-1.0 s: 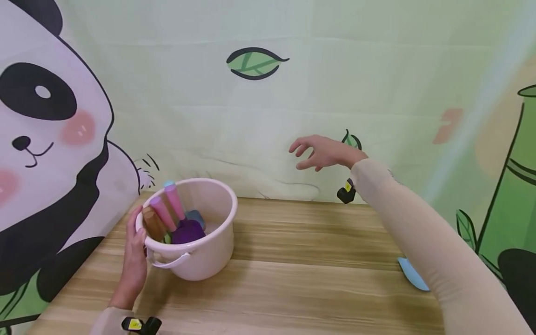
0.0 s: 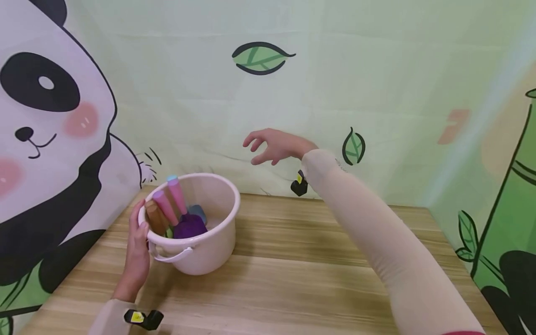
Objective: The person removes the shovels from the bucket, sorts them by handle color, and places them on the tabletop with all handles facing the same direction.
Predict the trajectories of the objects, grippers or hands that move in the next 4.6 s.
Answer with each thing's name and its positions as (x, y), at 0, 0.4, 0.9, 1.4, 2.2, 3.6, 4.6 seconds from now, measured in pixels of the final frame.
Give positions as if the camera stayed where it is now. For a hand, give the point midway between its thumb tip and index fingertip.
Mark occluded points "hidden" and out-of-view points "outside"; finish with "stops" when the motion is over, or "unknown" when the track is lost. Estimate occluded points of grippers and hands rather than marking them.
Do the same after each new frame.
light blue toy shovel: (193, 210) (193, 210) (193, 210) (193, 210) (193, 210) (189, 200) (191, 184)
right hand: (247, 157) (229, 157) (204, 161) (186, 171) (175, 185) (183, 176) (184, 155)

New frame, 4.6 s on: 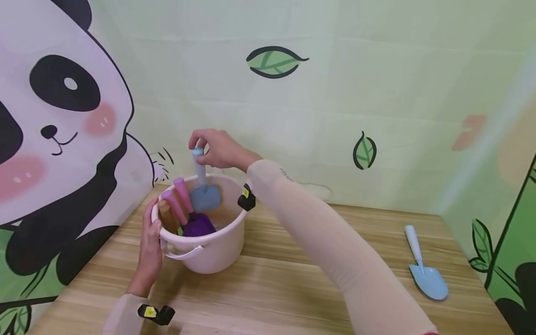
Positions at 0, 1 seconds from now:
light blue toy shovel: (203, 183) (220, 156)
right hand: (197, 155) (218, 119)

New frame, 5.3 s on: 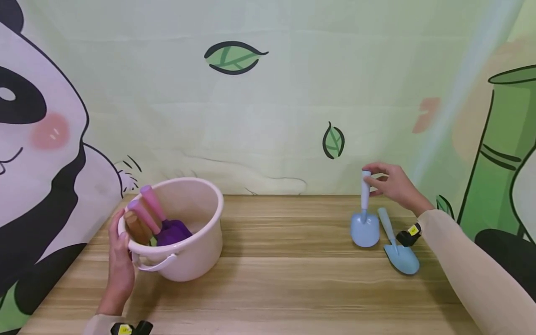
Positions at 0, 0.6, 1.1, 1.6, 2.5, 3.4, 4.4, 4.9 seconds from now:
light blue toy shovel: (365, 211) (367, 224) (369, 225) (368, 228) (366, 236) (367, 240) stops
right hand: (352, 174) (352, 185) (356, 186) (353, 192) (346, 201) (346, 207) stops

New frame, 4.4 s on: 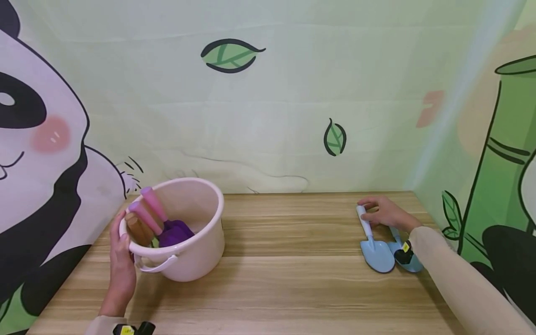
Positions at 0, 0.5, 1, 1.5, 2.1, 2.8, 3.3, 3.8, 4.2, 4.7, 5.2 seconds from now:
right hand: (349, 207) (349, 207) (351, 204) (352, 201) (349, 194) (343, 190) (337, 187) (328, 184) (319, 180) (310, 177) (301, 171)

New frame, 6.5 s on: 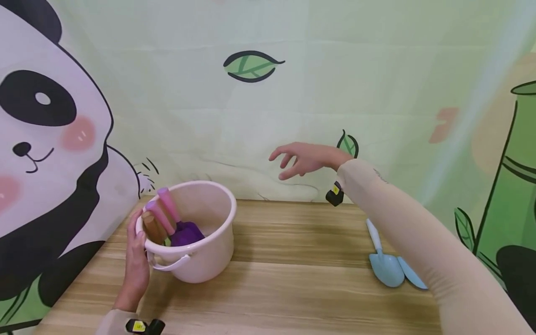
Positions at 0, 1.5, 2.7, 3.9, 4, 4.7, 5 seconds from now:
right hand: (272, 171) (211, 171) (170, 186) (165, 196) (166, 196) (170, 196) (171, 196)

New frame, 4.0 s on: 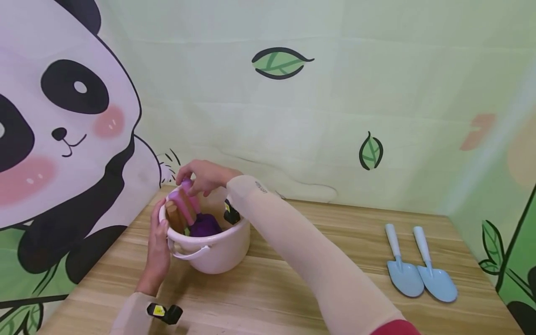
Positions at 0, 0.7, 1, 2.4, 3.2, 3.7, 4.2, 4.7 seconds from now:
purple toy shovel with pink handle: (198, 212) (200, 213) (200, 213) (203, 192) (212, 180) (217, 178) (220, 176) (222, 172)
right hand: (188, 188) (192, 188) (193, 188) (199, 166) (209, 153) (215, 152) (220, 150) (225, 145)

